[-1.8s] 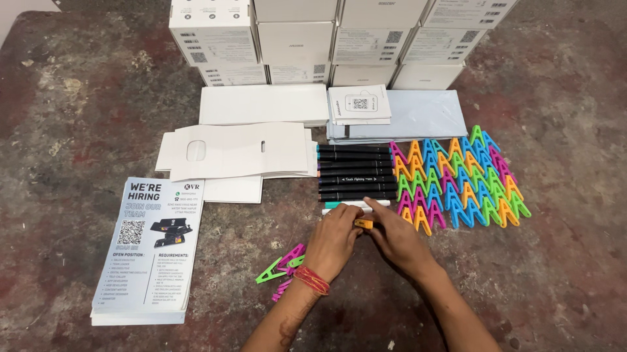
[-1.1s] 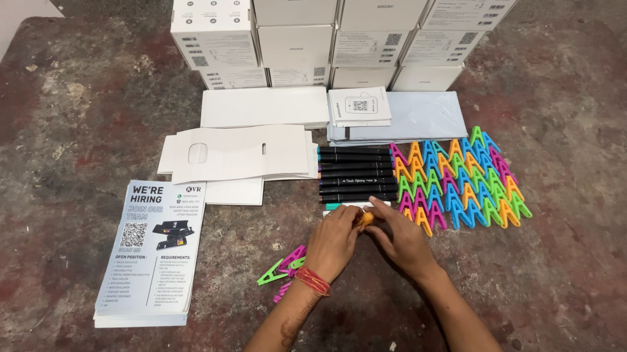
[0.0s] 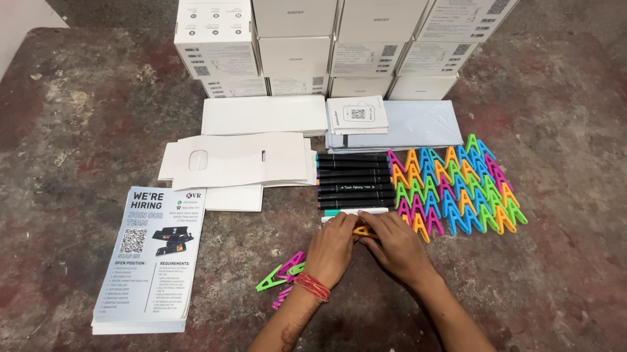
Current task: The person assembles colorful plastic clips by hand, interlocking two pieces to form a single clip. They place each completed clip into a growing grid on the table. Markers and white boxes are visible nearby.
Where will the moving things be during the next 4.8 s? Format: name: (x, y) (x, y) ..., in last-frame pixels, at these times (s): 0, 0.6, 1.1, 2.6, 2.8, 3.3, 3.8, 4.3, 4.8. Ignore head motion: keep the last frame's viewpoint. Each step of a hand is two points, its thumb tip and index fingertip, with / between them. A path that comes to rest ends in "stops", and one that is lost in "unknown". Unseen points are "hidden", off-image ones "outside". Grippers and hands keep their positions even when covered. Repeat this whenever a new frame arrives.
orange plastic clip: (363, 232) (363, 228) (358, 222) (418, 252) (406, 250) stops
magenta plastic clip: hidden hidden hidden hidden hidden hidden (318, 267) (346, 243) (362, 237)
left hand: (352, 234)/(353, 222) (357, 233)/(359, 215) (358, 230)/(352, 218) (366, 236)/(364, 214) (367, 237)/(364, 214) (352, 239)/(341, 232) (322, 283)/(308, 248) (350, 249)/(343, 236) (363, 242)/(363, 226)
right hand: (364, 241)/(365, 213) (371, 237)/(371, 214) (364, 239)/(370, 216) (434, 254)/(436, 252) (420, 254)/(421, 250) (409, 251)/(416, 245) (409, 247)/(414, 244) (386, 232)/(389, 221) (365, 246)/(368, 228)

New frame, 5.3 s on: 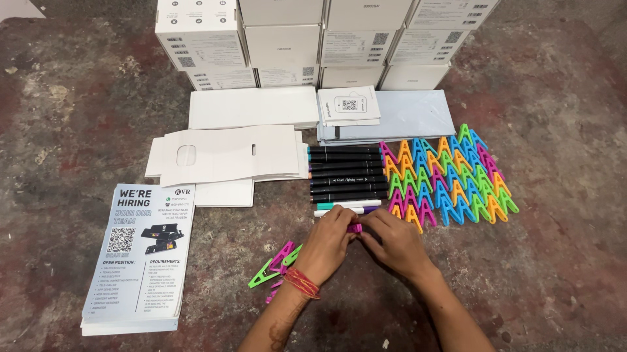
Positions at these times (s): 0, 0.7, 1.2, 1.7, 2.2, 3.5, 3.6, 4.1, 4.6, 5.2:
magenta plastic clip: (357, 228) (399, 201) (424, 245) (416, 234) stops
green plastic clip: (292, 256) (292, 256) (292, 256) (292, 256) (304, 247) (359, 225) (359, 225) (365, 221) stops
left hand: (354, 236)/(353, 220) (361, 230)/(358, 213) (367, 237)/(365, 221) (363, 238)/(361, 222) (308, 264)/(287, 231) (366, 236)/(357, 214) (364, 234)/(357, 215) (359, 231)/(362, 203) (354, 227)/(357, 213) (356, 232)/(359, 213)
right hand: (361, 235)/(360, 222) (404, 209)/(407, 202) (437, 249)/(438, 247) (422, 238)/(431, 237) (426, 209)/(437, 212) (370, 230)/(369, 216) (371, 228)/(370, 214) (374, 227)/(378, 214) (373, 229)/(375, 209) (375, 228)/(377, 220)

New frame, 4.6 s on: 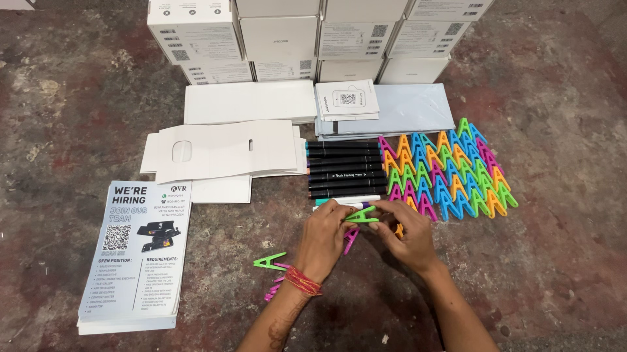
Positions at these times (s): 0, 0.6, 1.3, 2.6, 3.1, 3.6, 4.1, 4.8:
green plastic clip: (362, 216) (363, 219) (392, 212) (435, 227) stops
magenta plastic clip: (350, 240) (350, 240) (350, 240) (350, 240) (355, 232) (357, 233) (362, 216) (365, 218)
left hand: (352, 222)/(355, 208) (354, 227)/(357, 208) (368, 228)/(358, 198) (359, 229)/(355, 213) (355, 238)/(350, 227) (358, 248)/(354, 219) (362, 222)/(363, 207) (362, 221)/(362, 206)
right hand: (371, 224)/(373, 203) (373, 223)/(375, 215) (389, 213)/(395, 203) (440, 234)/(449, 231) (436, 230)/(441, 226) (426, 206)/(435, 204) (364, 236)/(369, 211) (368, 232)/(374, 214)

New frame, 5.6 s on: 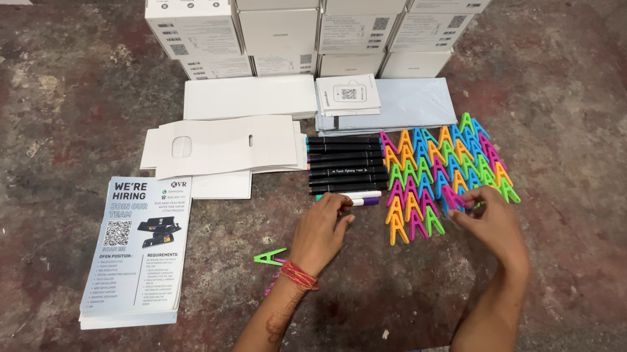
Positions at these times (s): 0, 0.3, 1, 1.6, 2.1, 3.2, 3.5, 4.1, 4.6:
magenta plastic clip: (452, 199) (465, 227) (452, 216) (455, 222) stops
magenta plastic clip: hidden hidden hidden hidden hidden (361, 214) (360, 212) (362, 212) (376, 201)
left hand: (350, 216)/(346, 205) (350, 216)/(347, 206) (350, 217)/(346, 208) (309, 273)/(296, 226) (297, 242)/(299, 243) (357, 217)/(359, 204) (350, 211)/(352, 200) (350, 214)/(351, 200) (320, 245)/(305, 212)
right hand: (450, 213)/(466, 199) (461, 242)/(475, 231) (449, 229)/(460, 220) (466, 203)/(477, 202) (450, 191)/(462, 191) (366, 228)/(372, 209) (367, 227)/(374, 202) (368, 223)/(375, 207) (380, 216)/(392, 200)

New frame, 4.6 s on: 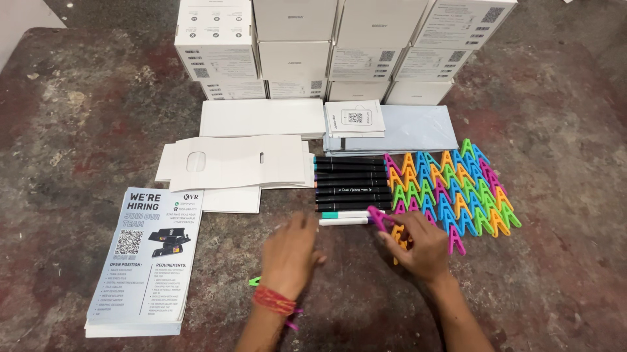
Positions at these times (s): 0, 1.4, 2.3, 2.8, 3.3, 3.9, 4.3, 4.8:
magenta plastic clip: (379, 218) (401, 211) (368, 230) (417, 209) (450, 210) (364, 246) (359, 245) (352, 243)
magenta plastic clip: (293, 319) (293, 319) (293, 319) (293, 319) (293, 319) (293, 319) (350, 266) (357, 258)
left hand: (325, 259)/(311, 227) (365, 246)/(350, 241) (368, 232)/(363, 221) (373, 242)/(363, 228) (365, 240)/(359, 239) (344, 225)/(335, 229) (342, 219)/(338, 222) (345, 219)/(343, 219)
right hand: (383, 233)/(395, 218) (399, 223)/(414, 210) (377, 242)/(382, 220) (420, 222)/(426, 207) (447, 214)/(454, 204) (363, 251)/(362, 234) (343, 273)/(346, 251) (360, 249)/(358, 240)

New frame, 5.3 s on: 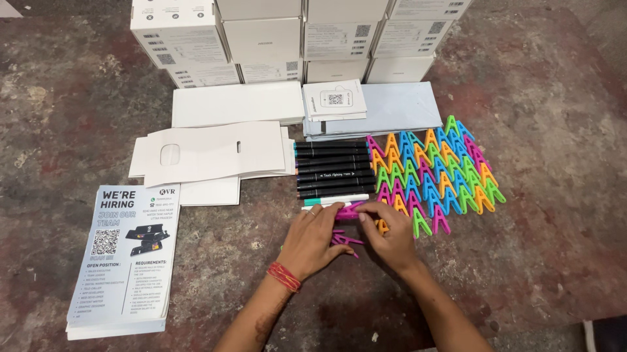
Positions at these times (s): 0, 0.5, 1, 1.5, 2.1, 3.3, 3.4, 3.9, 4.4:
magenta plastic clip: (349, 212) (340, 228) (335, 230) (326, 230) (329, 234) (352, 214) (346, 221) (345, 235) hidden
magenta plastic clip: (344, 241) (332, 239) (322, 238) (311, 237) (320, 239) (341, 242) (341, 242) hidden hidden
green plastic clip: hidden hidden hidden (303, 240) hidden (283, 237) stops
left hand: (352, 253)/(339, 202) (331, 239)/(336, 214) (333, 240)/(331, 216) (311, 258)/(313, 224) (315, 247)/(317, 225) (342, 249)/(334, 219) (344, 251)/(334, 216) (346, 257)/(334, 217) (350, 253)/(342, 199)
right hand: (361, 215)/(361, 208) (345, 231)/(345, 220) (347, 237)/(345, 223) (339, 241)/(347, 231) (335, 246)/(342, 229) (352, 224)/(359, 213) (347, 230)/(353, 217) (336, 242)/(341, 223) (339, 244)/(340, 222)

